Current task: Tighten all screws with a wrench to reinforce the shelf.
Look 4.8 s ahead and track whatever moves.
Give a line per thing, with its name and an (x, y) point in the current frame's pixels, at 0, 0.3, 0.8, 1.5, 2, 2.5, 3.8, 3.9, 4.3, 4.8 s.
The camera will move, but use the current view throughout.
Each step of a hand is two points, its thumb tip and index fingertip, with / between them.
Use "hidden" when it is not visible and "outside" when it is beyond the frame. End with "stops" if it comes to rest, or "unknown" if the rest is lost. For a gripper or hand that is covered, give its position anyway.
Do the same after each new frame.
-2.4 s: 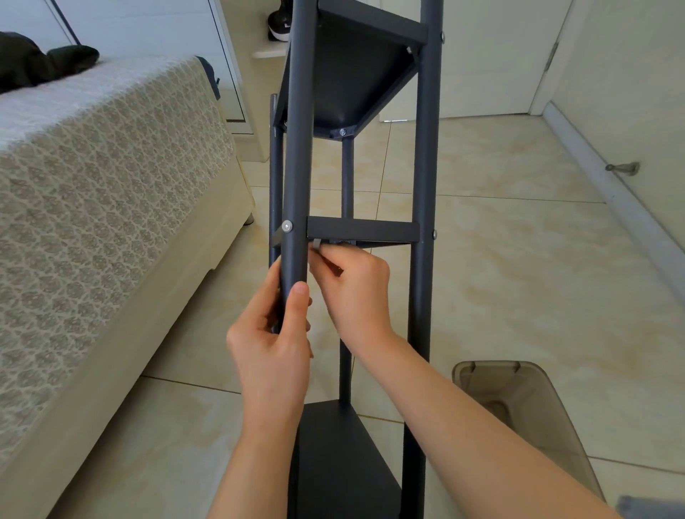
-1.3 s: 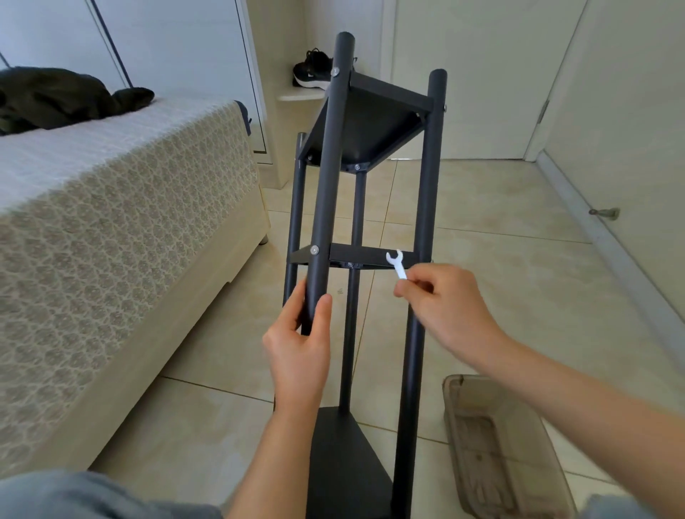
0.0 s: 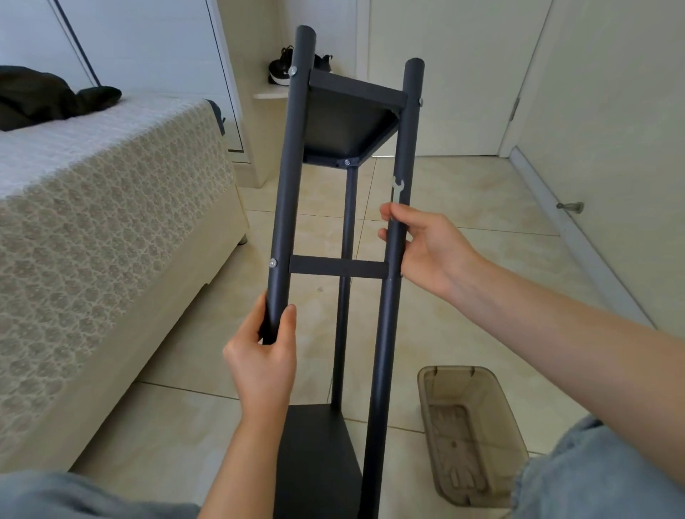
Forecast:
black three-tier metal shelf: (334, 266) (336, 272) (340, 271) (338, 268) (321, 268) (307, 264) (307, 262) (306, 259) (302, 262) (294, 262)
small silver wrench: (396, 197) (393, 190) (388, 185) (365, 187) (313, 185) (298, 181) (319, 284) (315, 282) (300, 281) (291, 278)
left hand: (287, 308)/(277, 284) (286, 317)/(285, 306) (285, 315)/(283, 303) (276, 310)/(263, 294) (353, 334)/(315, 301) (328, 329)/(303, 297) (304, 322)/(271, 287) (299, 318)/(267, 285) (289, 319)/(259, 285) (276, 319)/(247, 286)
right hand: (385, 208)/(377, 207) (381, 205)/(374, 206) (378, 203)/(370, 207) (355, 207)/(346, 211) (308, 202)/(296, 203) (294, 204)/(280, 207) (320, 294)/(306, 299) (317, 292)/(302, 299) (298, 292)/(287, 301) (291, 289)/(282, 295)

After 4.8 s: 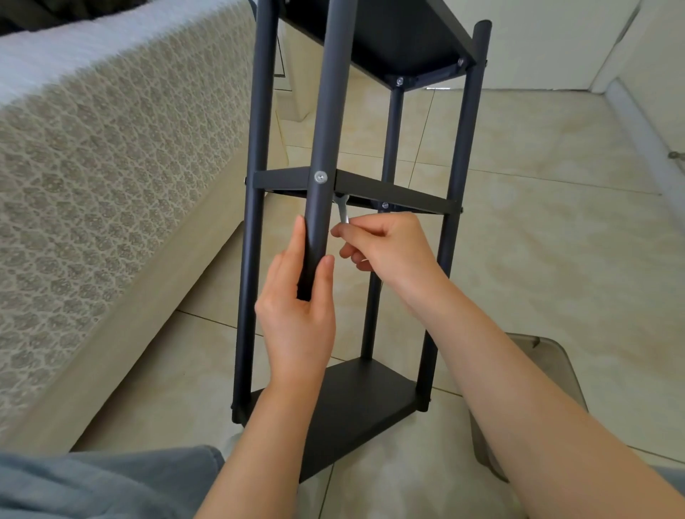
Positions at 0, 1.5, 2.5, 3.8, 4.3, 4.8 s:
small silver wrench: (344, 212) (313, 198) (331, 222) (317, 195) (331, 212) (339, 206)
left hand: (324, 260)/(291, 215) (298, 252)/(273, 209) (297, 255)/(270, 212) (303, 253)/(278, 211) (302, 255)/(278, 213) (315, 254)/(291, 211)
right hand: (342, 225)/(331, 231) (312, 208)/(305, 226) (332, 239)/(325, 250) (315, 199)/(308, 215) (329, 230)/(320, 235) (337, 217)/(326, 221)

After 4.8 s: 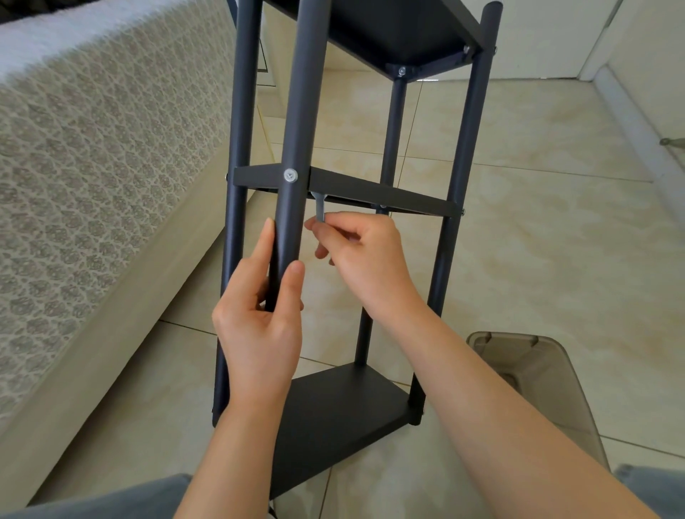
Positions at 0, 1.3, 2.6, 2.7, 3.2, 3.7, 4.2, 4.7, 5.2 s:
black three-tier metal shelf: (342, 189) (349, 189) (353, 211) (353, 213) (356, 212) (374, 221) (365, 227) (364, 217) (385, 205)
small silver wrench: (320, 209) hidden (472, 167) (473, 165) (484, 165) (497, 139) (505, 121) (469, 82) (429, 53)
left hand: (294, 264)/(265, 218) (300, 266)/(270, 220) (300, 292)/(259, 257) (293, 294)/(257, 257) (276, 285)/(254, 252) (248, 274)/(230, 248) (241, 271)/(223, 252) (246, 281)/(225, 248) (321, 263)/(302, 223)
right hand: (318, 221)/(307, 226) (310, 198)/(301, 217) (460, 181)/(453, 182) (459, 177)/(453, 179) (471, 178)/(463, 180) (496, 166)/(484, 170) (491, 154)/(477, 157) (455, 130)/(444, 128) (407, 112)/(397, 109)

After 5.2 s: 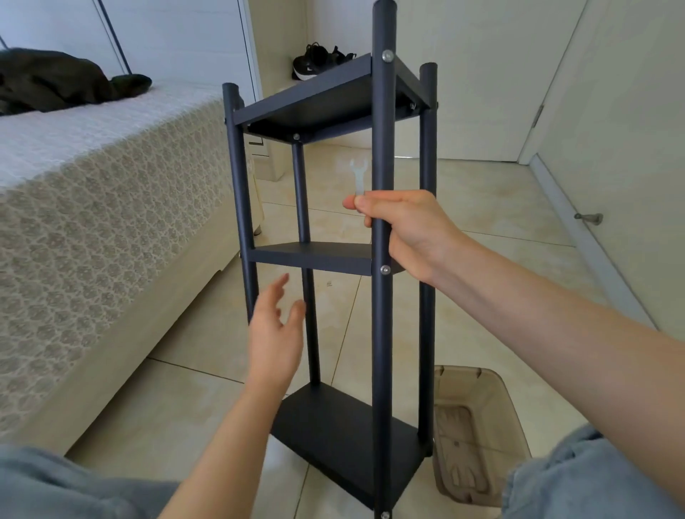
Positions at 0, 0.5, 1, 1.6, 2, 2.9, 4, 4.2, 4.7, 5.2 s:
black three-tier metal shelf: (337, 258) (364, 258) (365, 261) (361, 254) (362, 253) (364, 252) (365, 252) (366, 252) (372, 256) (376, 257)
small silver wrench: (360, 180) (349, 173) (336, 174) (376, 267) (365, 279) (355, 265) (340, 259) (343, 263) (356, 268) (351, 266)
left hand: (298, 297)/(286, 269) (383, 313)/(370, 282) (358, 307)/(333, 275) (351, 297)/(320, 265) (346, 293)/(319, 262) (335, 295)/(319, 265) (328, 293)/(314, 264) (327, 292)/(314, 263) (332, 296)/(319, 265) (335, 296)/(322, 265)
right hand: (351, 207)/(342, 207) (340, 197)/(330, 193) (335, 202)/(322, 201) (376, 283)/(369, 290) (365, 294)/(368, 305) (355, 270)/(347, 281) (336, 263)/(333, 277) (341, 269)/(336, 285) (354, 276)/(354, 296) (347, 272)/(342, 284)

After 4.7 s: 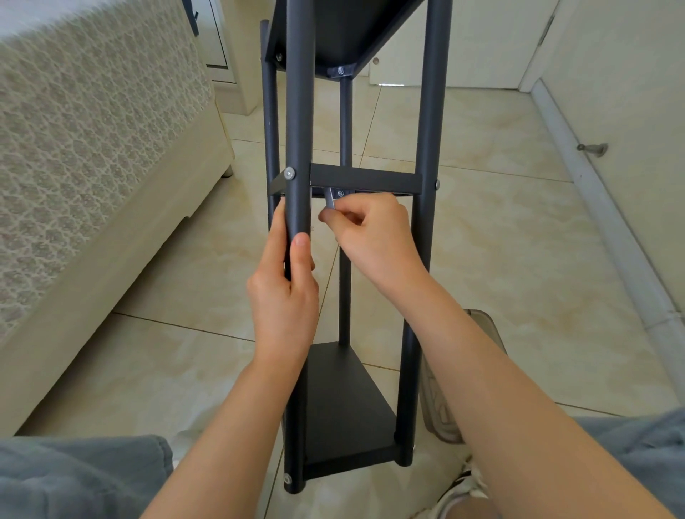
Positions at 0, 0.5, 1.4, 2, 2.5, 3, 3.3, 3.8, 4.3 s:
black three-tier metal shelf: (348, 182) (353, 183) (358, 184) (365, 187) (365, 188) (366, 188) (362, 188) (363, 190) (369, 196)
small silver wrench: (329, 199) (323, 197) (331, 207) (338, 202) (337, 199) (337, 199) (339, 236) (441, 162) (448, 95)
left hand: (297, 234)/(281, 197) (301, 234)/(286, 196) (309, 238)/(290, 199) (315, 240)/(297, 200) (313, 239)/(295, 199) (312, 242)/(297, 200) (308, 240)/(288, 202) (327, 254)/(289, 208) (321, 262)/(287, 212)
right hand: (327, 210)/(328, 235) (318, 205)/(313, 221) (329, 220)/(324, 238) (336, 209)/(329, 228) (324, 204)/(320, 220) (326, 206)/(320, 224) (341, 252)/(339, 271) (436, 187)/(430, 197) (432, 127)/(424, 129)

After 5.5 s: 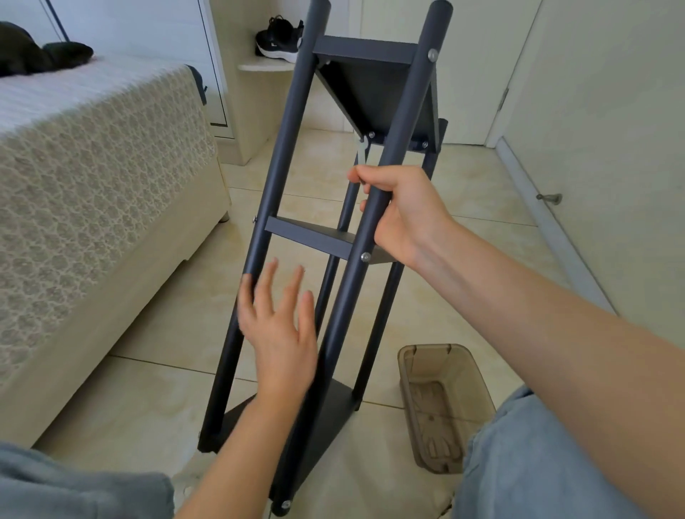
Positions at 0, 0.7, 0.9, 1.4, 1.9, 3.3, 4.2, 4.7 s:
black three-tier metal shelf: (334, 242) (331, 242) (330, 240) (327, 236) (334, 233) (328, 233) (315, 232) (312, 231)
small silver wrench: (362, 156) (318, 137) (320, 141) (367, 217) (346, 272) (318, 246) (301, 252) (305, 257)
left hand: (305, 290)/(298, 265) (338, 319)/(308, 271) (338, 318)/(310, 273) (329, 310)/(303, 266) (328, 301)/(301, 260) (304, 292)/(285, 252) (282, 290)/(263, 252) (280, 290)/(261, 251)
right hand: (347, 177)/(347, 182) (307, 175)/(300, 178) (312, 173)/(303, 180) (361, 233)/(352, 234) (342, 283)/(330, 286) (316, 251)/(306, 262) (293, 242)/(288, 260) (302, 269)/(300, 283)

